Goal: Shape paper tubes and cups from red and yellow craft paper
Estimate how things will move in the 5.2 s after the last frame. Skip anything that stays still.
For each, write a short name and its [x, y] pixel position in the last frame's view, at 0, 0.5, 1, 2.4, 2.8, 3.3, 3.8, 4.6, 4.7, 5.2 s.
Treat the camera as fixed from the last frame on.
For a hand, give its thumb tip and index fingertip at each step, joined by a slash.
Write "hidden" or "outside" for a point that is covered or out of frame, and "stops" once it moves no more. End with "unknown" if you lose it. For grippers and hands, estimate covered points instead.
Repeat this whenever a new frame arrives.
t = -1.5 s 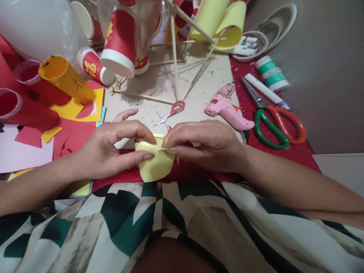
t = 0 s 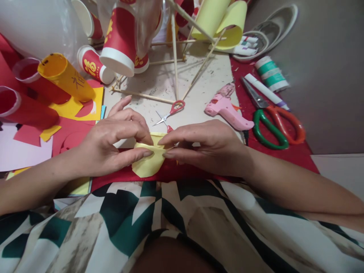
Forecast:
pale yellow paper tube: [152, 155] [153, 158] [155, 152] [182, 162] [168, 162] [160, 168] [155, 183] [154, 187] [154, 188] [154, 190]
left hand: [154, 154]/[147, 150] [153, 156]/[148, 156] [154, 157]/[147, 156] [153, 133]/[152, 143] [143, 123]/[153, 131] [152, 132]/[140, 144] [163, 143]/[149, 156] [162, 154]/[151, 154] [162, 155]/[149, 157] [162, 150]/[149, 160]

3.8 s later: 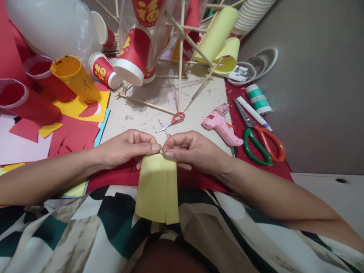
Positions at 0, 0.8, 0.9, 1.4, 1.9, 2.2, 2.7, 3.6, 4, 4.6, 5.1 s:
pale yellow paper tube: [158, 187] [156, 191] [156, 192] [156, 194] [156, 194] [156, 197] [157, 196] [172, 129] [152, 128] [151, 122] [166, 140]
left hand: [169, 149]/[153, 161] [166, 159]/[155, 159] [167, 161]/[153, 161] [166, 156]/[153, 165] [163, 160]/[154, 164] [165, 157]/[151, 165] [166, 162]/[155, 167] [163, 170]/[162, 93] [164, 153]/[168, 118] [155, 127]/[166, 125] [146, 112]/[146, 110]
right hand: [161, 159]/[165, 159] [162, 166]/[164, 160] [161, 167]/[165, 162] [160, 158]/[166, 164] [162, 164]/[163, 167] [161, 166]/[164, 171] [161, 163]/[169, 169] [167, 132]/[171, 138] [161, 137]/[163, 146] [165, 144]/[160, 110] [181, 131]/[188, 146]

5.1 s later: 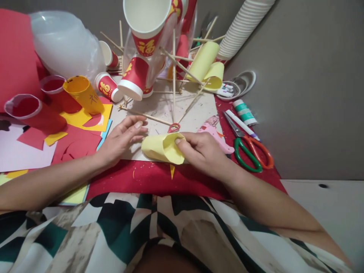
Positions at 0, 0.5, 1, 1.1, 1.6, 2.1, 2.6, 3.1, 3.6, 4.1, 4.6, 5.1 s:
pale yellow paper tube: [163, 148] [157, 148] [143, 152] [145, 151] [157, 148] [160, 156] [162, 159] [159, 155] [159, 158] [161, 153] stops
left hand: [146, 123]/[146, 122] [151, 144]/[159, 124] [146, 157]/[154, 147] [150, 168]/[149, 156] [154, 164]/[154, 164] [158, 171]/[155, 169] [158, 174]/[157, 174] [157, 165]/[156, 166] [156, 163]/[153, 167] [154, 167]/[155, 167] [156, 165]/[154, 166] [156, 164]/[155, 164]
right hand: [176, 141]/[183, 154] [169, 141]/[164, 135] [165, 163]/[159, 149] [165, 159]/[160, 146] [167, 156]/[157, 145] [166, 168]/[163, 167] [166, 168]/[163, 172] [165, 164]/[160, 164] [165, 164]/[159, 156] [168, 161]/[165, 162] [168, 160]/[166, 163] [169, 160]/[169, 165]

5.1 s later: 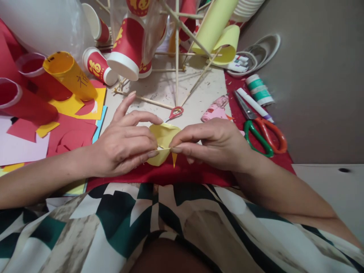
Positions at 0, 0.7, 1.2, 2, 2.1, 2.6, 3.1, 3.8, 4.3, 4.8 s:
pale yellow paper tube: [162, 143] [157, 140] [156, 140] [160, 139] [161, 138] [159, 133] [160, 131] [163, 134] [164, 134] [165, 136]
left hand: [154, 154]/[153, 153] [156, 153]/[155, 153] [156, 151]/[152, 154] [156, 146]/[151, 149] [155, 147]/[151, 150] stops
right hand: [169, 149]/[169, 154] [164, 151]/[160, 151] [166, 150]/[162, 152] [170, 142]/[170, 150] [168, 142]/[168, 145] [168, 143]/[164, 145] [168, 145]/[164, 146] [169, 150]/[164, 154] stops

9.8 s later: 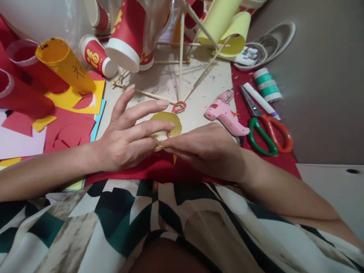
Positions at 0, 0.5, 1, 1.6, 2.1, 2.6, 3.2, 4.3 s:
pale yellow paper tube: [166, 130] [167, 131] [162, 132] [164, 145] [158, 116] [157, 109] [159, 119] [148, 122]
left hand: [158, 148]/[154, 151] [153, 145]/[149, 146] [153, 135]/[155, 77] [153, 116]/[158, 129] [140, 105]/[155, 115] [139, 103]/[149, 106] [143, 103]/[153, 112] [155, 147]/[150, 87]
right hand: [169, 145]/[165, 150] [180, 143]/[171, 149] [175, 136]/[173, 137] [174, 110]/[164, 114] [163, 153]/[176, 86] [169, 126]/[160, 119] [160, 138]/[166, 149] [163, 132]/[160, 88]

